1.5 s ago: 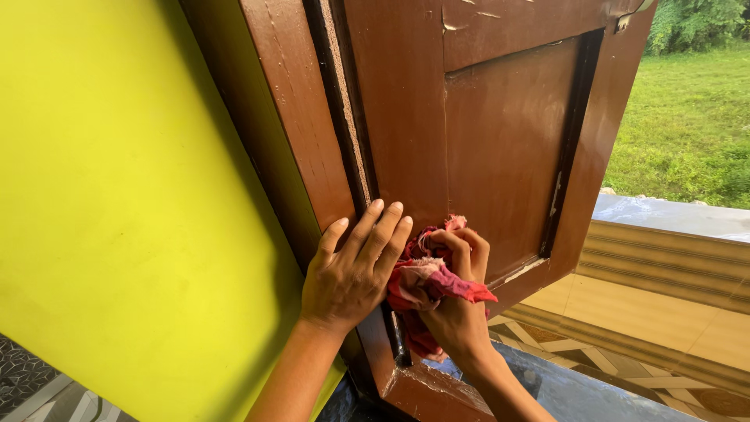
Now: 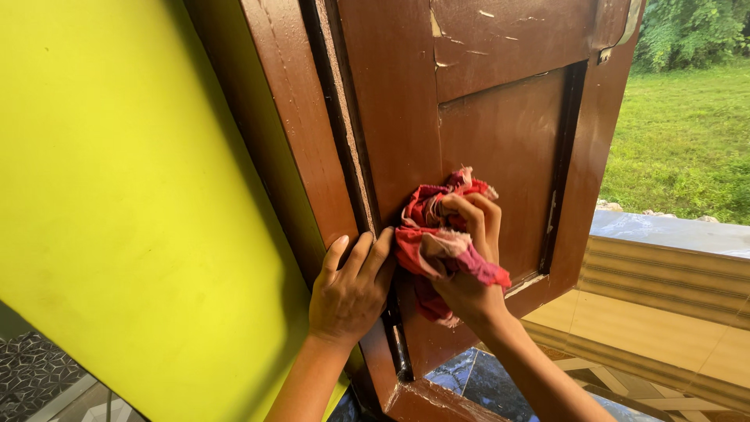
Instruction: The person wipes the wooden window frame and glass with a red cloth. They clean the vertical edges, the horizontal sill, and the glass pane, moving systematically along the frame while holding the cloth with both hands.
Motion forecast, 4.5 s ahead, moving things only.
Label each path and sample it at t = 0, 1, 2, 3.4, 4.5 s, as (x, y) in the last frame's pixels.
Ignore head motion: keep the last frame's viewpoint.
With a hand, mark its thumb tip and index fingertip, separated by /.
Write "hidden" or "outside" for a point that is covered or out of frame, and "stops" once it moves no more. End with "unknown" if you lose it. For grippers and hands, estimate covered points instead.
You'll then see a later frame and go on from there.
red cloth: (441, 240) (436, 199) (453, 145) (461, 142) (525, 97)
left hand: (381, 268)/(388, 250) (387, 276)/(397, 253) (383, 227)/(390, 200) (378, 151)/(393, 119) (374, 158)/(384, 119)
right hand: (414, 252)/(424, 223) (410, 208)/(409, 198) (445, 151)/(457, 106) (449, 168)/(453, 92) (524, 93)/(517, 59)

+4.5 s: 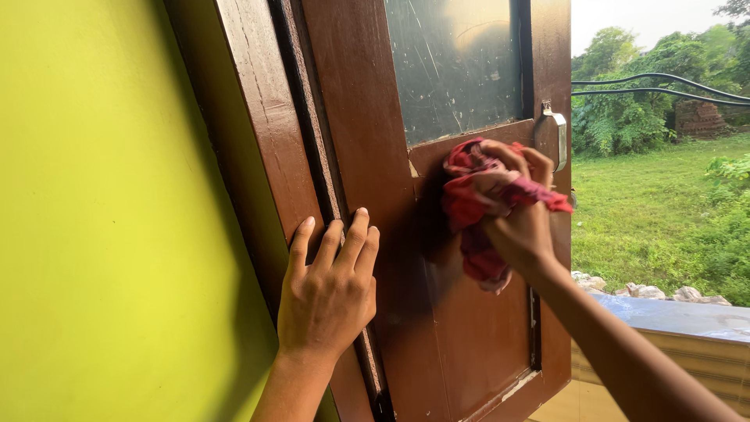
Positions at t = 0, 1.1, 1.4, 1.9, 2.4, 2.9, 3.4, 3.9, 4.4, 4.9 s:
red cloth: (487, 204) (488, 193) (501, 186) (450, 219) (541, 180) (459, 222) (541, 176) (462, 201) (523, 177) (464, 206)
right hand: (487, 200)/(477, 174) (486, 195)/(479, 177) (502, 169)/(500, 144) (442, 221)/(439, 216) (538, 177)/(534, 160) (448, 226)/(456, 172) (520, 172)/(533, 145) (448, 205)/(444, 194) (523, 168)/(516, 140) (455, 201)/(448, 181)

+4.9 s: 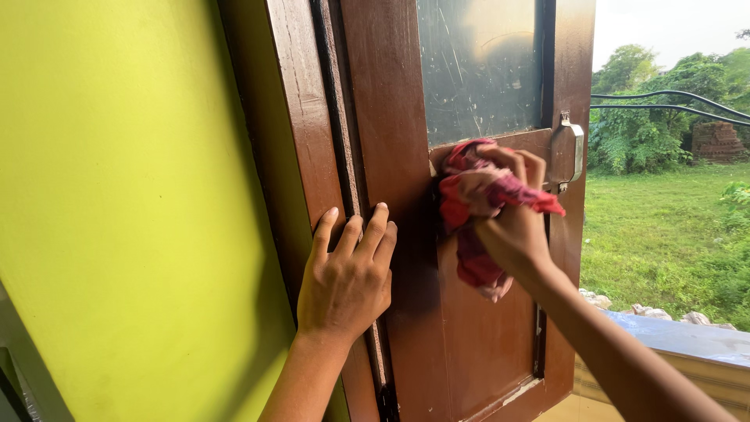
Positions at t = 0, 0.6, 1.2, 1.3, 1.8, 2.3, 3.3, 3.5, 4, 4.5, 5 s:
red cloth: (482, 209) (436, 231) (428, 280) (428, 275) (424, 195) (433, 156) (422, 115) (420, 131) (426, 105) (424, 158) (428, 96)
left hand: (380, 255)/(388, 222) (370, 250)/(383, 202) (366, 244)/(370, 201) (367, 244)/(370, 199) (371, 252)/(374, 207) (366, 199)/(373, 152) (356, 122)/(364, 66) (350, 106)/(365, 55) (360, 116)/(366, 59) (348, 103)/(361, 59) (364, 111)/(366, 63)
right hand: (473, 203)/(468, 183) (413, 248)/(415, 220) (417, 291)/(415, 239) (410, 286)/(414, 228) (405, 215)/(416, 187) (414, 161)/(438, 82) (404, 118)/(437, 30) (403, 134)/(402, 99) (412, 106)/(406, 89) (397, 164)/(421, 104) (415, 95)/(415, 73)

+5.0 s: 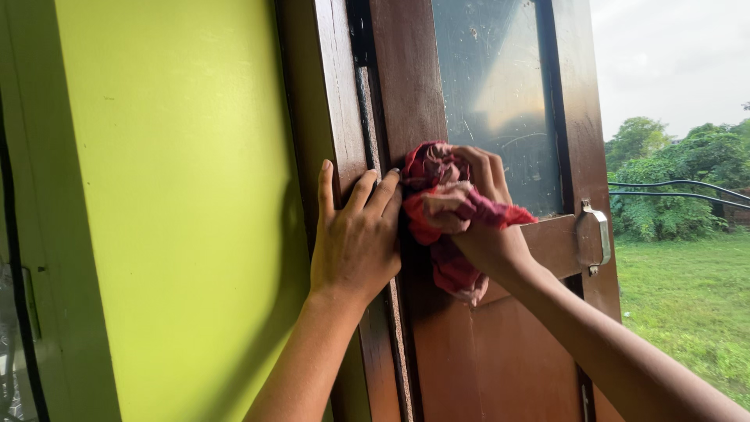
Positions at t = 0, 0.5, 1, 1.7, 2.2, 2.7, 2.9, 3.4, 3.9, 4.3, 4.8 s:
red cloth: (448, 213) (446, 243) (440, 232) (447, 193) (448, 235) (438, 195) (445, 221) (448, 183) (437, 139) (435, 173) (428, 112)
left hand: (392, 227)/(394, 188) (380, 214)/(393, 177) (390, 224)/(388, 180) (390, 225)/(395, 188) (388, 227)/(390, 185) (393, 238)/(394, 203) (385, 216)/(389, 184) (400, 184)/(395, 160) (388, 184)/(390, 164) (400, 178)/(412, 137) (397, 184)/(395, 159)
right hand: (435, 212)/(436, 196) (439, 242)/(453, 187) (417, 236)/(436, 219) (437, 183)/(435, 172) (427, 236)/(439, 234) (430, 191)/(427, 174) (423, 219)/(450, 159) (431, 179)/(431, 164) (419, 131)/(440, 86) (422, 200)/(438, 124) (429, 113)/(421, 59)

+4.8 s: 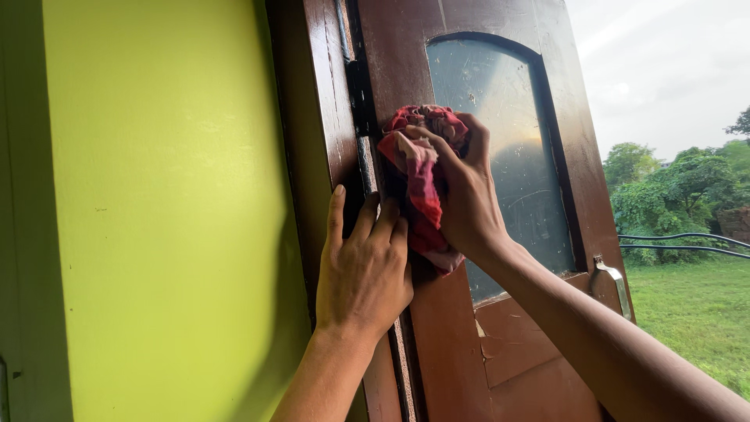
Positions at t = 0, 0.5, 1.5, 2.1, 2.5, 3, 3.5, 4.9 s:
red cloth: (422, 178) (430, 218) (430, 208) (424, 177) (421, 164) (410, 121) (404, 144) (413, 91)
left hand: (395, 249)/(392, 223) (398, 257)/(401, 196) (383, 222)/(377, 228) (368, 187)/(369, 194) (374, 182)/(374, 190) (396, 195)/(378, 188) (379, 184)/(377, 156) (380, 143)/(380, 115)
right hand: (422, 178)/(412, 132) (427, 235)/(429, 173) (444, 231)/(432, 152) (414, 196)/(430, 120) (409, 178)/(421, 103) (398, 112)/(414, 54) (398, 139)/(411, 73) (399, 78)/(415, 14)

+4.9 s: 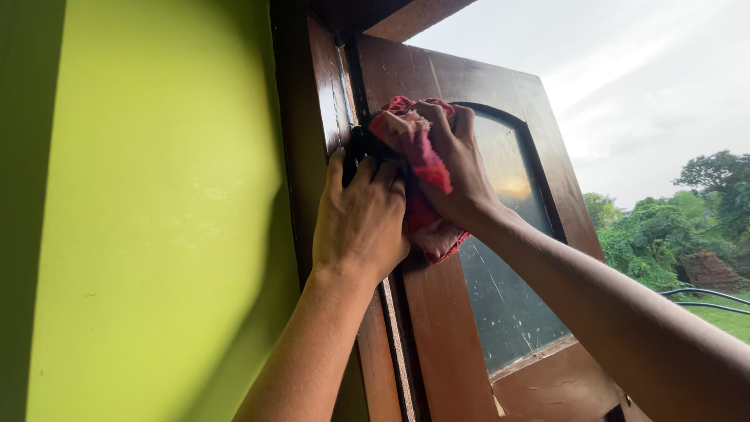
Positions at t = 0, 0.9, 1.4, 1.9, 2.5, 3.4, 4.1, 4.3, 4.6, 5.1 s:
red cloth: (418, 169) (413, 155) (430, 146) (425, 165) (405, 168) (397, 148) (427, 164) (455, 167) (481, 178) (474, 196)
left hand: (388, 218)/(387, 191) (400, 225)/(388, 203) (398, 222)/(388, 195) (393, 221)/(382, 216) (395, 217)/(381, 202) (368, 189)/(358, 180) (387, 207)/(370, 199) (393, 206)/(390, 174) (391, 206)/(391, 183) (404, 226)/(406, 195)
right hand: (405, 158)/(419, 103) (401, 138)/(417, 92) (421, 106)/(428, 86) (416, 141)/(415, 104) (412, 160)/(398, 116) (379, 122)/(388, 88) (416, 141)/(423, 105) (452, 149)/(450, 110) (480, 166)/(484, 120) (462, 206)/(469, 141)

